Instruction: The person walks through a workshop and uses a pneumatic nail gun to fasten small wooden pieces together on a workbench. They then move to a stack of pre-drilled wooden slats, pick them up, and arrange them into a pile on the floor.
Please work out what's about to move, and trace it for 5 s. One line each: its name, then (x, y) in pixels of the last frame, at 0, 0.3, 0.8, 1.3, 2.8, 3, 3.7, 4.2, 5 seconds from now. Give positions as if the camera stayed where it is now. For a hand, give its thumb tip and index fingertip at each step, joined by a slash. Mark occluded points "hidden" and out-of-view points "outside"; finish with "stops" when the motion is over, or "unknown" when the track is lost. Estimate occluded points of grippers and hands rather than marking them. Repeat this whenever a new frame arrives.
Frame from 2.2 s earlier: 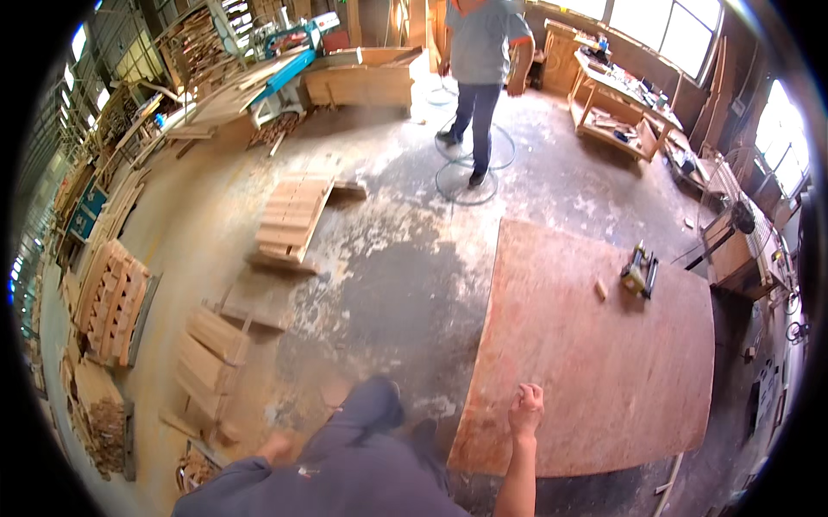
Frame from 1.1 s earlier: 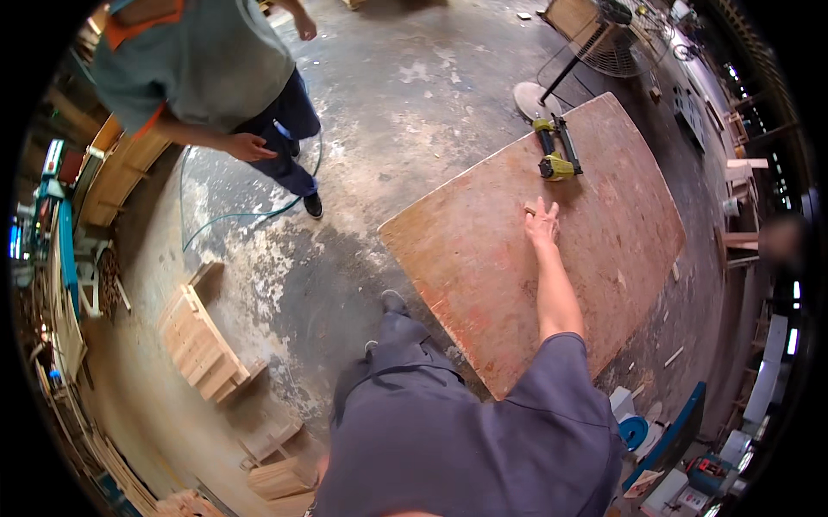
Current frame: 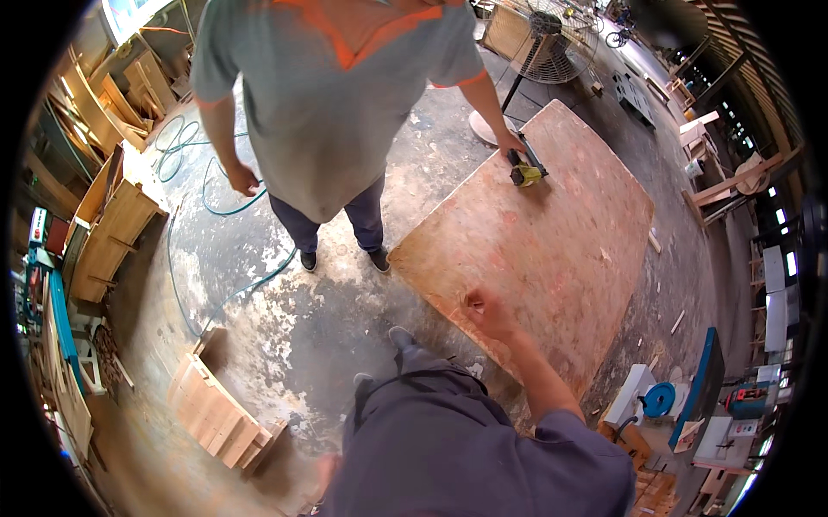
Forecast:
small wooden block: (468, 301) hidden hidden hidden hidden hidden hidden hidden (524, 220)
left hand: (339, 455)/(340, 454) (335, 434)/(338, 434) (364, 453)/(368, 455) (357, 451)/(360, 451) (372, 449)/(379, 451) (379, 451)/(381, 453) (360, 452)/(362, 451) (366, 384)/(365, 376) (383, 473)/(383, 474)
right hand: (463, 313)/(467, 301) (488, 307)/(495, 288) (621, 392)/(599, 352) (602, 364)/(561, 408) (585, 267)/(603, 257) (584, 268)/(544, 308) (677, 432)/(735, 380) (554, 243)/(569, 210) (521, 219)/(530, 209)

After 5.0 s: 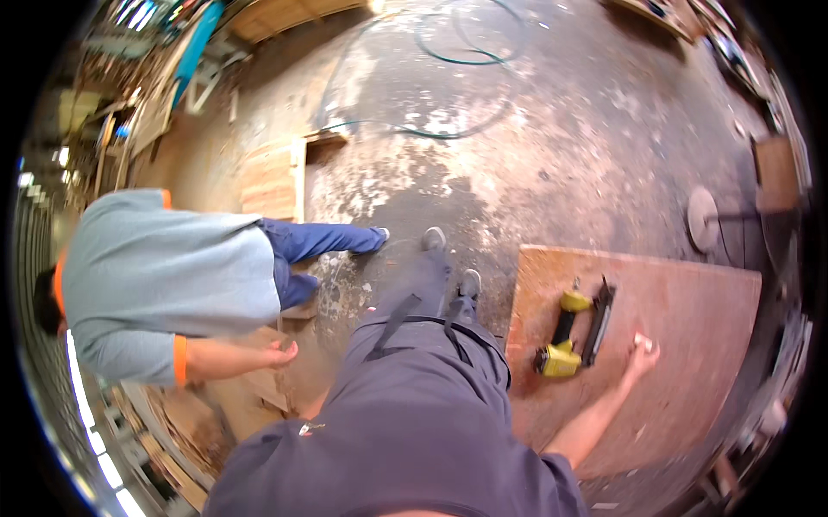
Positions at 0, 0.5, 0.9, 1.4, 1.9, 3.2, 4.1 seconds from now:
orange air blow gun with blue hose: (390, 14) (390, 14) (390, 14) (390, 14) (364, 16) (230, 62) outside
left hand: (336, 367)/(336, 366) (352, 283)/(351, 286) (339, 219)/(339, 219) (333, 192)/(335, 193) (352, 153)/(356, 156) outside outside
right hand: (643, 340)/(656, 341) (632, 226)/(638, 221) (475, 126)/(478, 120) (384, 130)/(383, 119) (377, 136)/(377, 130) outside outside

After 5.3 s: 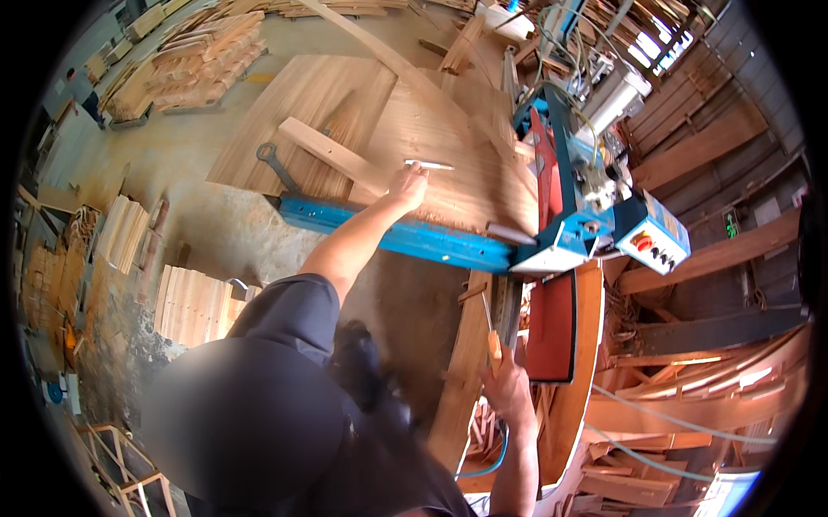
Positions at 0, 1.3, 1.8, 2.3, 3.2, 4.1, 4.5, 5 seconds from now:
orange air blow gun with blue hose: (493, 344) (509, 288) (541, 309) (551, 209) (509, 448) (517, 385) (474, 324) (452, 370)
white pen: (428, 164) (419, 225) (420, 219) (420, 222) (416, 286) (398, 315) (403, 333) (403, 335)
left hand: (424, 185)/(424, 174) (405, 236)/(411, 229) (407, 232)/(408, 230) (407, 234)/(406, 232) (415, 296)/(415, 296) (394, 321)/(394, 320) (396, 341)/(393, 338) (398, 342)/(393, 337)
right hand: (488, 367)/(500, 349) (505, 247)/(522, 244) (547, 274)/(559, 260) (544, 183)/(558, 175) (471, 464)/(479, 448) (485, 414)/(494, 396) (407, 343)/(414, 327) (372, 379)/(379, 356)

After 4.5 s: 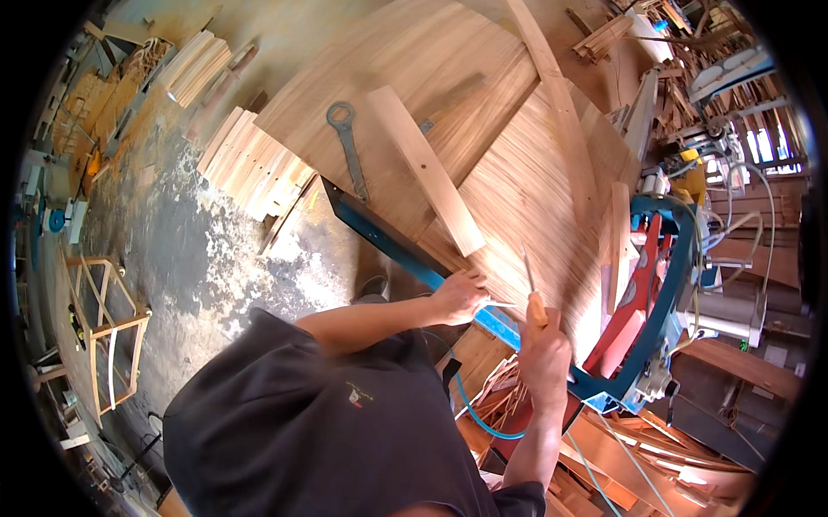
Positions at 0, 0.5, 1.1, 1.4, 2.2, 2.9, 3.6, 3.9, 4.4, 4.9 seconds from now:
orange air blow gun with blue hose: (536, 310) (469, 336) (514, 437) (522, 493) (514, 468) (591, 370) (523, 443) (535, 457) (589, 458) (596, 396)
white pen: (498, 304) (501, 307) (476, 311) (472, 308) (468, 309) (491, 316) (601, 283) (573, 270) (512, 244) (512, 291)
short curved wooden slat with a hole: (618, 246) (618, 246) (618, 246) (618, 246) (618, 246) (618, 246) (617, 242) (607, 246) (522, 246) (538, 260)
left hand: (482, 305)/(482, 301) (483, 307)/(483, 301) (477, 308)/(476, 307) (459, 312)/(465, 305) (456, 313)/(467, 306) (481, 314)/(486, 308) (606, 269)/(611, 269) (602, 261)/(609, 263) (517, 228)/(541, 236) (513, 280)/(532, 286)
right hand: (520, 332)/(533, 321) (473, 352)/(487, 331) (501, 447)/(525, 433) (506, 495)/(521, 495) (501, 475)/(516, 473) (578, 381)/(594, 378) (508, 452)/(527, 445) (523, 469)/(539, 456) (584, 467)/(592, 455) (587, 407)/(592, 404)

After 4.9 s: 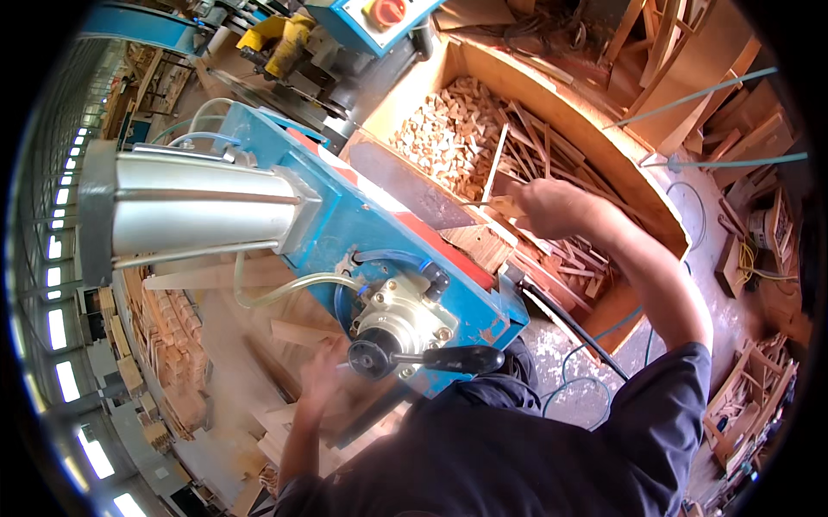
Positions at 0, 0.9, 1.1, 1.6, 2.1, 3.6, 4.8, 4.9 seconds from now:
orange air blow gun with blue hose: (507, 204) (519, 397) (403, 430) (549, 434) (519, 445) outside (511, 435) (512, 434)
white pen: (344, 366) (351, 328) (357, 335) (334, 375) (316, 406) (364, 390) (354, 402) (344, 404)
short curved wooden slat with a hole: (302, 416) (302, 416) (302, 416) (302, 416) (309, 414) (329, 378) stops
short curved wooden slat with a hole: (317, 339) (336, 338) (335, 335) (341, 337) (330, 347) stops
left hand: (337, 362)/(341, 342) (358, 329)/(351, 325) (372, 336)/(356, 324) (375, 347)/(372, 338) (319, 409)/(312, 395) (360, 380)/(352, 368) (357, 400)/(353, 394) (344, 397)/(337, 390)
right hand: (524, 223)/(526, 204) (499, 406)/(490, 379) (413, 444)/(401, 426) (544, 450)/(544, 427) (509, 459)/(512, 436) outside/(560, 504) (511, 445)/(507, 431) (510, 444)/(507, 431)

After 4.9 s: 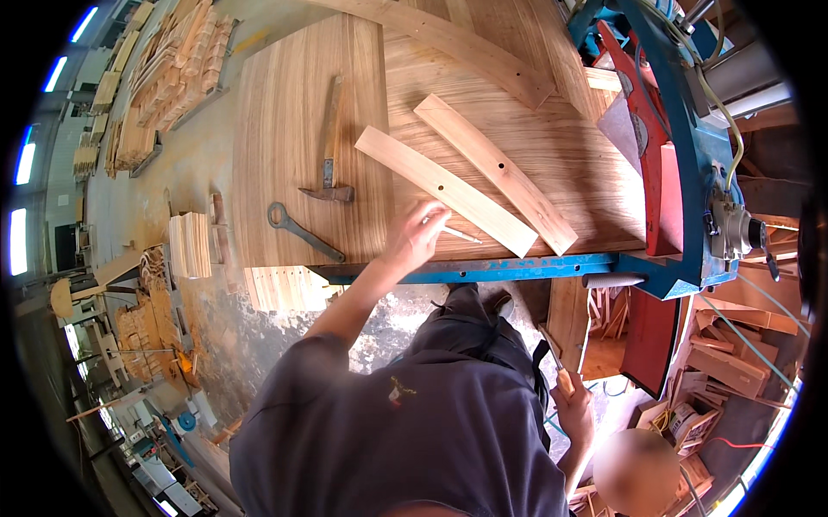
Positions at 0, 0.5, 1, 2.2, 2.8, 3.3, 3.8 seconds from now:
orange air blow gun with blue hose: (565, 383) (566, 376) (565, 366) (555, 378) (555, 373) stops
short curved wooden slat with a hole: (446, 190) (448, 173) (376, 144) (468, 184) (451, 162) stops
short curved wooden slat with a hole: (501, 169) (501, 169) (501, 169) (501, 169) (502, 172) (506, 154) (401, 79)
left hand: (437, 225)/(447, 212) (426, 182)/(437, 144) (377, 132)/(389, 124) (451, 178)/(473, 167) (504, 203)/(530, 183) (538, 207)/(567, 181) (266, 46)/(312, 9)
right hand: (556, 392)/(562, 378) (557, 387)/(564, 372) (558, 376)/(565, 359) (548, 383)/(556, 369) (548, 378)/(555, 364) (547, 382)/(555, 368) (550, 374)/(558, 360)

